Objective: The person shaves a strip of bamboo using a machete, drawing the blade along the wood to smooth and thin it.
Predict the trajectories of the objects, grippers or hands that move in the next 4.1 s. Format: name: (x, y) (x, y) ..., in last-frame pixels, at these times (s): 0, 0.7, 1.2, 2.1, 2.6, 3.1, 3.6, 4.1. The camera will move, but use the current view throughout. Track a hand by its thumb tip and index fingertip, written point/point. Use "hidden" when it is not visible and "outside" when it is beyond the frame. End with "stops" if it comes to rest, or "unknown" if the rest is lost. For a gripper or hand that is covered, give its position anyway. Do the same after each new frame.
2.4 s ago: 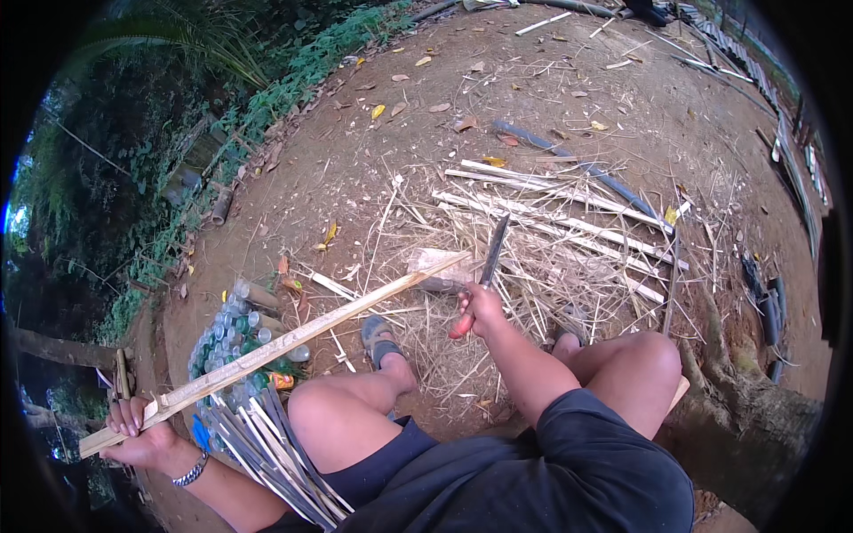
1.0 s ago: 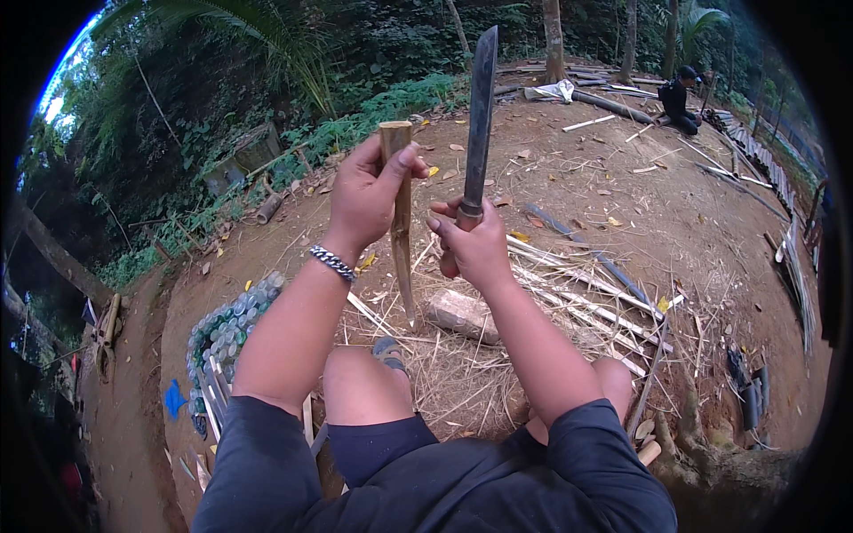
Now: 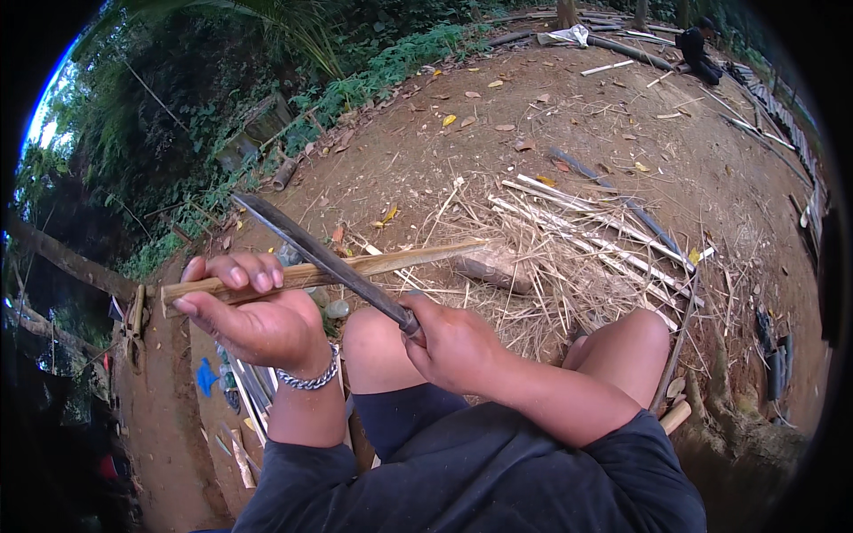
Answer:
machete with reddish handle: (340, 270) (362, 296) (355, 316) (407, 287) (488, 289) (426, 274) (423, 283) (405, 279)
long bamboo strip, pale inside with dark skin: (333, 270) (338, 320) (347, 324) (367, 299) (348, 292) (347, 303) (359, 317) (366, 291)
left hand: (176, 308)/(198, 258) (172, 400)/(180, 350) (169, 412)/(173, 358) (140, 385)/(146, 341) (134, 392)/(163, 349) (144, 422)/(181, 363) (156, 444)/(198, 394) (135, 384)/(190, 357)
right hand: (412, 338)/(410, 304) (423, 358)/(420, 332) (430, 367)/(429, 345) (455, 336)/(459, 323) (481, 323)/(482, 316) (455, 340)/(455, 318) (458, 345)/(459, 325) (454, 333)/(457, 322)

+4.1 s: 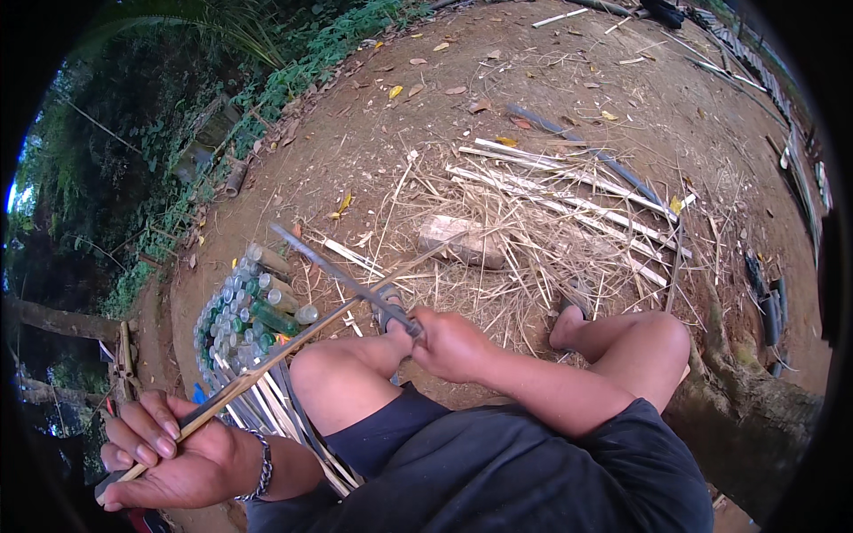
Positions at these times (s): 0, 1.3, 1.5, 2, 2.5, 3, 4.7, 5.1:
machete with reddish handle: (357, 288) (314, 320) (426, 273) (454, 267) (433, 252) (491, 263) (334, 278) (390, 244)
long bamboo strip, pale inside with dark skin: (293, 344) (297, 343) (296, 344) (296, 337) (311, 297) (300, 281) (289, 300) (298, 293)
left hand: (110, 505)/(140, 467) (112, 511)/(132, 466) (104, 497)/(126, 453) (107, 507)/(131, 465) (73, 451)/(103, 426) (57, 374)/(89, 365) (56, 401)/(91, 390) (55, 386)/(86, 384)
right hand: (421, 340)/(424, 326) (407, 349)/(404, 333) (465, 308)/(470, 300) (473, 300)/(478, 295) (457, 301)/(463, 295) (490, 292)/(493, 294) (410, 306)/(412, 294) (438, 283)/(437, 276)

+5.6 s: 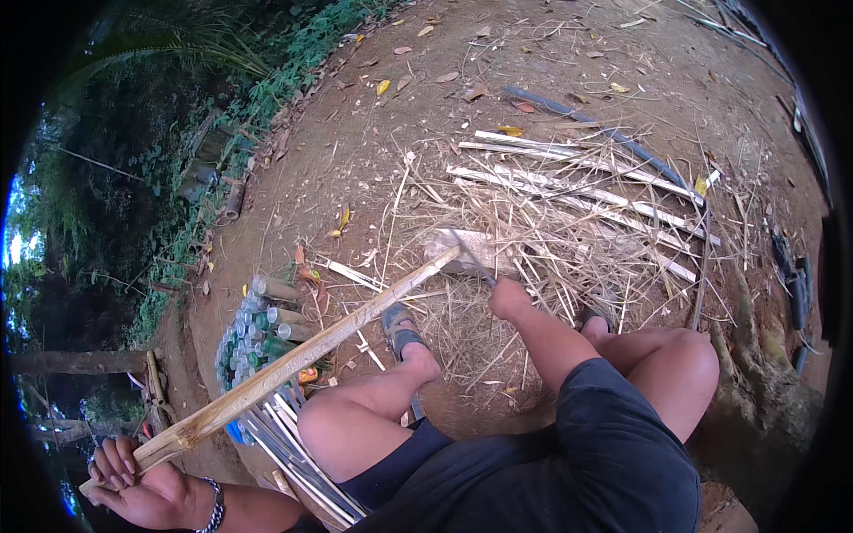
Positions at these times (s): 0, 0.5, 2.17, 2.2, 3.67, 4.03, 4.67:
machete with reddish handle: (481, 268) (388, 304) (382, 333) (431, 291) (433, 264) (483, 263) (404, 293)
long bamboo strip, pale inside with dark skin: (287, 366) (262, 424) (289, 398) (288, 396) (308, 354) (295, 367) (268, 396)
left hand: (92, 493)/(110, 485) outside/(134, 515) unknown
right hand: (494, 298)/(498, 292) (422, 360)/(428, 348) (437, 353)/(439, 342) (454, 339)/(458, 329) (463, 303)/(466, 294) (498, 295)/(502, 290) (446, 335)/(451, 325)

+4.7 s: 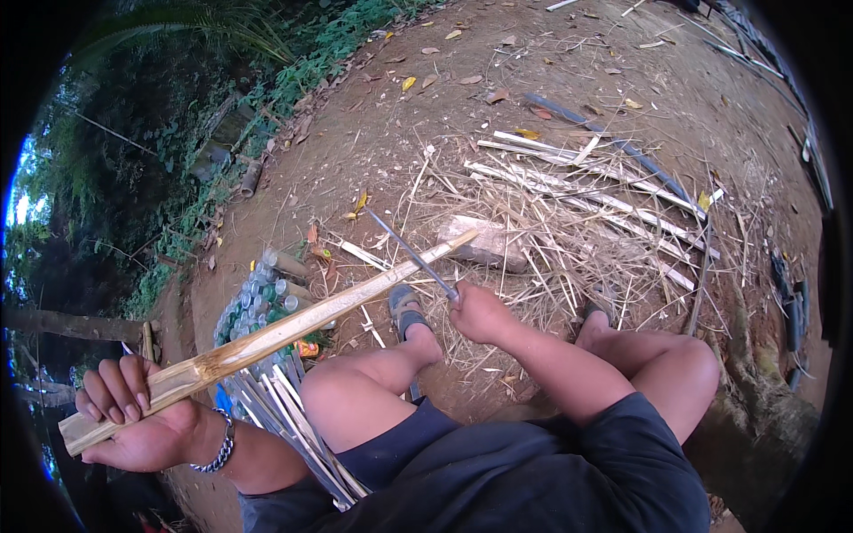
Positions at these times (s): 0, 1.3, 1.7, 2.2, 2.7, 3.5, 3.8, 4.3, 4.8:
machete with reddish handle: (421, 264) (404, 299) (404, 284) (361, 312) (417, 258) (476, 258) (494, 261) (395, 279) (442, 254)
long bamboo strip, pale inside with dark skin: (287, 330) (301, 362) (302, 343) (305, 328) (303, 318) (309, 314) (304, 307) (301, 318) (307, 313)
left hand: (82, 462)/(100, 414) (121, 520)/(131, 467) (105, 493)/(120, 447) (85, 473)/(104, 429) (54, 428)/(80, 393) (51, 408)/(81, 389) (56, 417)/(83, 389) (83, 445)/(99, 415) (79, 438)/(98, 413)
right hand: (457, 307)/(463, 299) (455, 353)/(458, 340) (455, 334)/(458, 324) (449, 321)/(448, 311) (457, 301)/(459, 293) (502, 295)/(504, 287) (497, 285)/(501, 287) (440, 326)/(441, 317) (472, 298)/(472, 289)

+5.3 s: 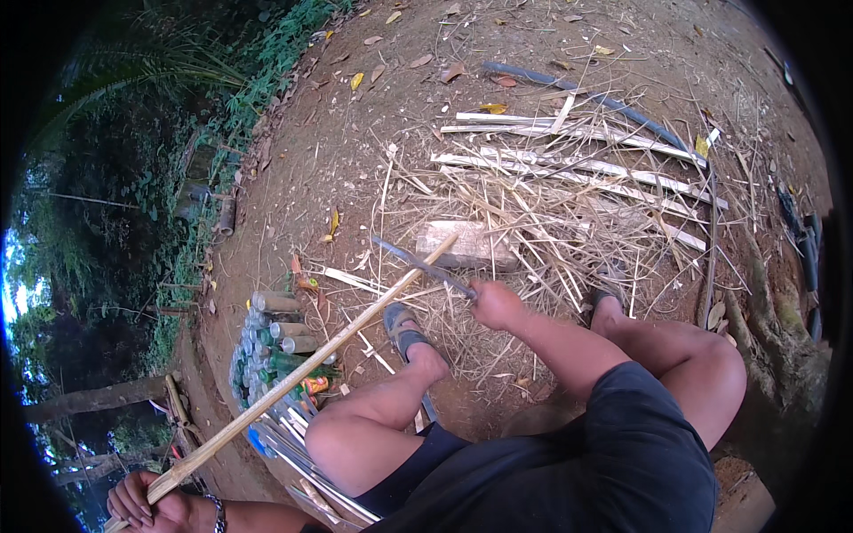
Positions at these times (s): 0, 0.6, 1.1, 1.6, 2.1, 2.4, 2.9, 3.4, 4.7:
machete with reddish handle: (435, 272) (483, 253) (485, 270) (302, 386) (428, 290) (436, 278) (485, 254) (446, 271) (402, 276)
long bamboo strip, pale inside with dark skin: (291, 381) (288, 374) (254, 395) (259, 453) (269, 444) (271, 418) (274, 381) (245, 399) (263, 408)
right hand: (475, 308)/(474, 299) (512, 285)/(510, 278) (487, 293)/(493, 289) (397, 408)/(396, 395) (454, 339)/(454, 324) (464, 321)/(465, 312) (509, 282)/(510, 277) (461, 320)/(467, 316) (440, 327)/(442, 316)

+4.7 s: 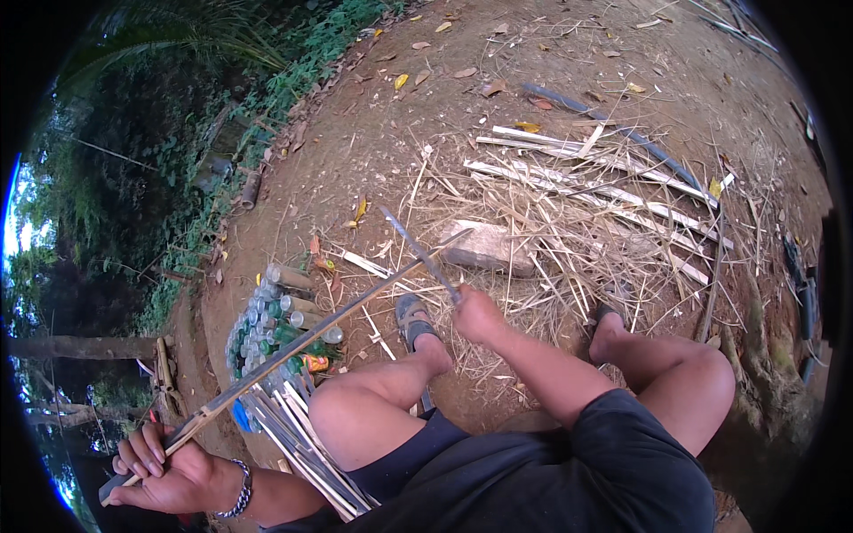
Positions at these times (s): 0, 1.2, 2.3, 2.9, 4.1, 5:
machete with reddish handle: (429, 263) (444, 253) (424, 255) (459, 255) (526, 288) (539, 249)
long bamboo strip, pale inside with dark skin: (284, 354) (285, 333) (280, 324) (288, 328) (274, 437) (299, 468)
left hand: (114, 504)/(129, 473) (81, 452)/(102, 427) (76, 423)/(97, 418) (80, 430)/(104, 425) (273, 525)/(279, 513) (360, 436)/(360, 436)
right hand: (457, 315)/(460, 306) (469, 300)/(471, 292) (456, 296)/(458, 286) (492, 289)/(494, 281) (533, 319)/(534, 319) (558, 280)/(559, 277)

